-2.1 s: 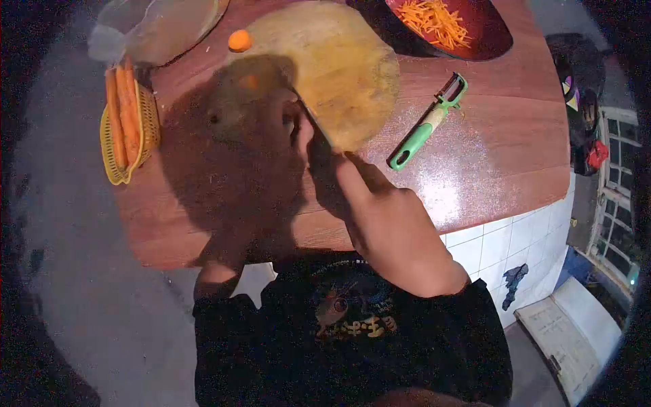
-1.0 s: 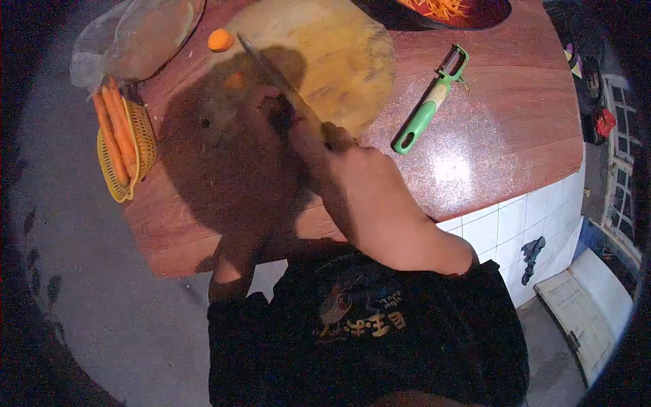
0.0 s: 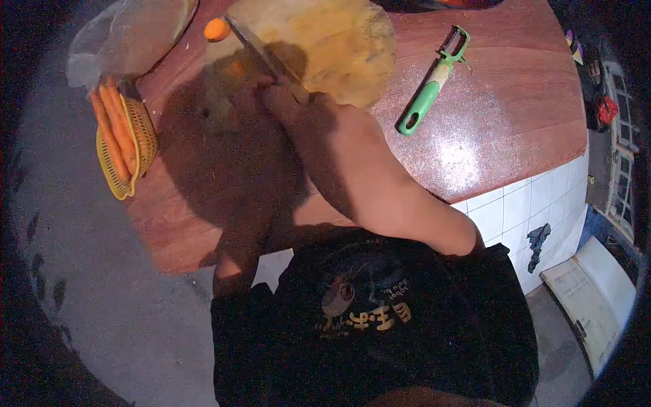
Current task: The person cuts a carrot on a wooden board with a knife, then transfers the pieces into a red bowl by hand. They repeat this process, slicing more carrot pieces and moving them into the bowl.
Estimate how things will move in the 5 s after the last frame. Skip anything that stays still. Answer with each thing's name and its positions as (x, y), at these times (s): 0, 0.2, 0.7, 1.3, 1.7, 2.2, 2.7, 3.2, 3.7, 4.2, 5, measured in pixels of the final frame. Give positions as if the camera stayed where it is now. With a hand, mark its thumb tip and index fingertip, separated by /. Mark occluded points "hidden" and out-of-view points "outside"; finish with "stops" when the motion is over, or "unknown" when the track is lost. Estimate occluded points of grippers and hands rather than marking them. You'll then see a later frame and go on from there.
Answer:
large steel kitchen knife: (290, 81) (290, 83) (287, 82) (286, 84) (286, 84) (285, 85) (285, 95) (281, 86) (307, 121) (314, 93) (313, 98)
thick carrot stub: (216, 30) (216, 30) (216, 30) (216, 30) (216, 30) (216, 30) (216, 30) (216, 30) (216, 30) (216, 30) (203, 38)
left hand: (298, 101)/(274, 80) (296, 100)/(274, 80) (299, 102)/(277, 82) (298, 108)/(277, 88) (295, 110)/(276, 91) (294, 106)/(276, 87) (293, 107)/(275, 89) (290, 112)/(273, 95) (283, 103)/(262, 88) (298, 98)/(268, 83) (291, 99)/(257, 84)
right hand: (308, 141)/(290, 121) (295, 131)/(276, 106) (290, 134)/(278, 112) unknown

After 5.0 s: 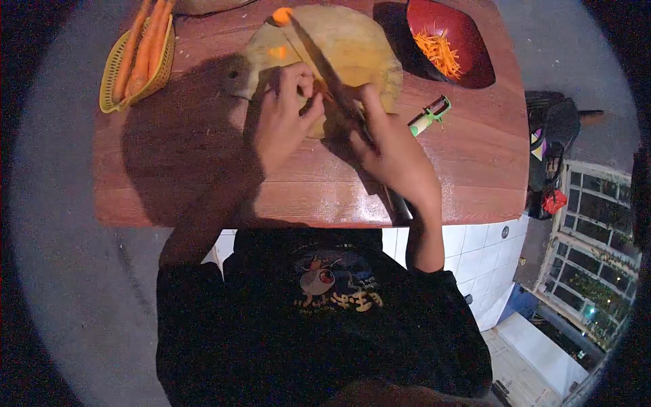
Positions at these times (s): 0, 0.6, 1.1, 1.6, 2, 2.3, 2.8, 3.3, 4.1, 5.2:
large steel kitchen knife: (344, 100) (351, 111) (354, 110) (346, 114) (342, 115) (338, 113) (327, 93) (361, 93) (372, 83) (388, 81)
carrot piece cut into strips: (325, 96) (321, 96) (323, 99) hidden hidden hidden hidden hidden hidden (338, 76)
left hand: (320, 96)/(308, 71) (318, 99)/(311, 78) (321, 100)/(310, 80) (315, 100)/(311, 80) (316, 102)/(312, 82) (314, 103)/(312, 81) (314, 100)/(310, 79) (314, 101)/(311, 75) (347, 80)/(330, 49) (340, 57)/(341, 57)
right hand: (353, 132)/(357, 99) (366, 141)/(368, 113) (367, 140)/(372, 113) (356, 146)/(353, 110) (350, 147)/(345, 108) (337, 144)/(344, 110) (334, 121)/(335, 89) (363, 116)/(369, 81) (379, 108)/(388, 72) (394, 100)/(400, 70)

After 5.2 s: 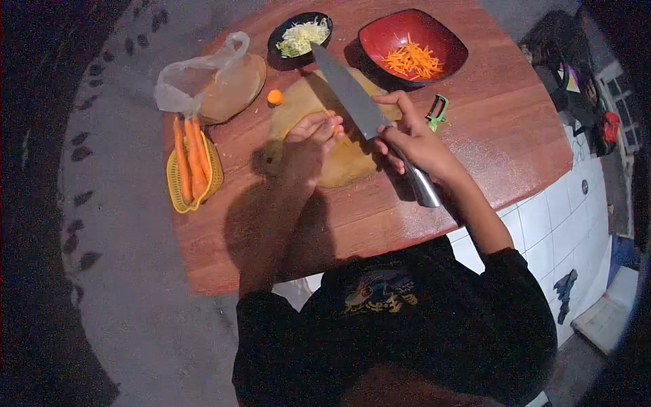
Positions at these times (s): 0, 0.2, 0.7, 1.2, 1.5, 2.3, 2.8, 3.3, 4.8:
large steel kitchen knife: (368, 119) (377, 110) (385, 133) (363, 155) (360, 154) (515, 145) (494, 126) (472, 94) (474, 104)
carrot piece cut into strips: (337, 132) (345, 135) (352, 133) (343, 139) (344, 130) hidden hidden hidden hidden
left hand: (329, 118)/(333, 115) (340, 131)/(337, 126) (329, 143)/(334, 132) (331, 142)/(328, 133) (333, 131)/(332, 122) (425, 35)/(417, 16) (423, 24)/(403, 13) (432, 4)/(461, 31) (317, 143)/(315, 118)
right hand: (379, 132)/(373, 104) (385, 120)/(381, 93) (395, 148)/(390, 123) (373, 171)/(368, 146) (368, 167)/(364, 142) (522, 160)/(520, 134) (502, 145)/(499, 116) (480, 117)/(481, 88) (476, 118)/(490, 103)

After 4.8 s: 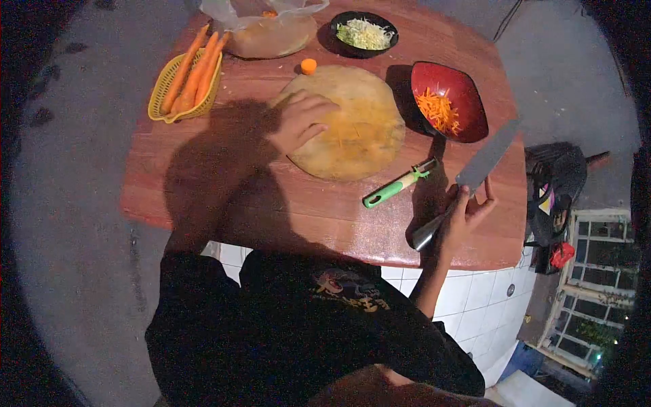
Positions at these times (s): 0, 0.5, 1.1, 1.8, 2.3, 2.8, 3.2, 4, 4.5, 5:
left hand: (322, 128)/(335, 106) (336, 139)/(369, 138) (314, 147)/(341, 142) (376, 99)/(384, 86) (441, 120)/(455, 110) (437, 108)/(456, 106) (448, 104)/(456, 101) (454, 113)/(466, 111) (440, 112)/(446, 112) (454, 106)/(462, 107)

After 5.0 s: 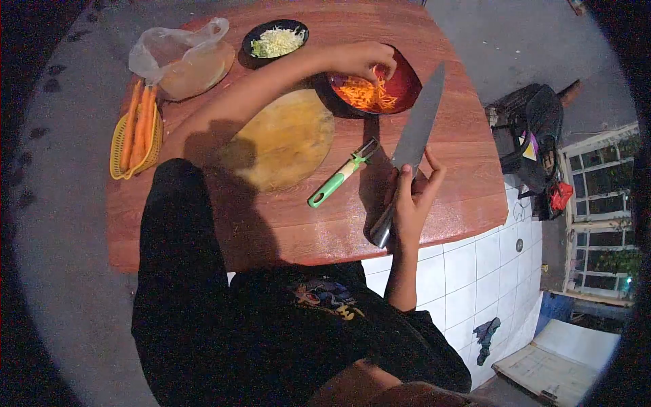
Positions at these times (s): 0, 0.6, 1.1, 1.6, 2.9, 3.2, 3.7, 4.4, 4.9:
large steel kitchen knife: (409, 154) (407, 154) (400, 151) (396, 151) (247, 166) (246, 154) stops
flat carrot slice: (234, 127) (234, 127) (234, 127) (239, 131) hidden hidden hidden (245, 143) (244, 142)
left hand: (377, 80)/(386, 78) (379, 79)/(393, 77) (244, 83)/(244, 79) (239, 135)/(242, 121) (239, 142)/(238, 136) (237, 149)/(236, 142) stops
right hand: (407, 166)/(422, 152) (406, 164)/(421, 150) (400, 164)/(415, 149) (396, 160)/(414, 145) (256, 205)/(253, 179) (238, 187)/(244, 155) (237, 194)/(240, 160) (226, 190)/(228, 159) (229, 188)/(233, 162)

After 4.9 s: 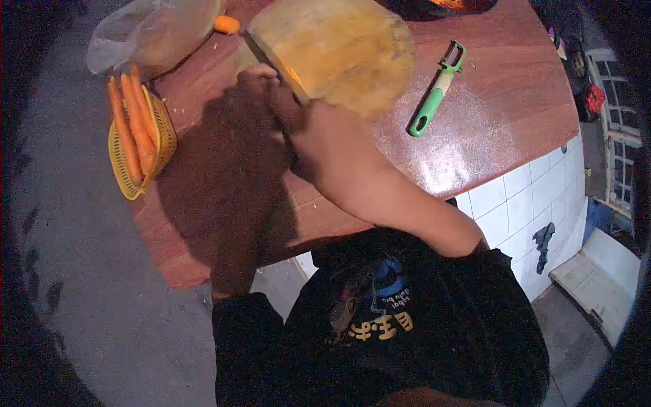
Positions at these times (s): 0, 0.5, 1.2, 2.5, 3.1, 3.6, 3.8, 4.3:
large steel kitchen knife: (299, 92) (293, 90) (289, 96) outside outside outside outside (510, 2)
flat carrot slice: (293, 75) (291, 80) (291, 86) outside outside outside outside outside
left hand: (282, 87)/(272, 78) (279, 91)/(268, 82) (278, 91)/(264, 83) (288, 80)/(277, 65) (295, 147)/(303, 116) (277, 143)/(289, 128) (276, 117)/(278, 104) outside
right hand: (295, 144)/(288, 107) (286, 139)/(279, 94) (281, 140)/(265, 88) (466, 34)/outside (505, 21)/outside (513, 26)/(512, 2) (506, 28)/(508, 7) (514, 32)/(515, 13)

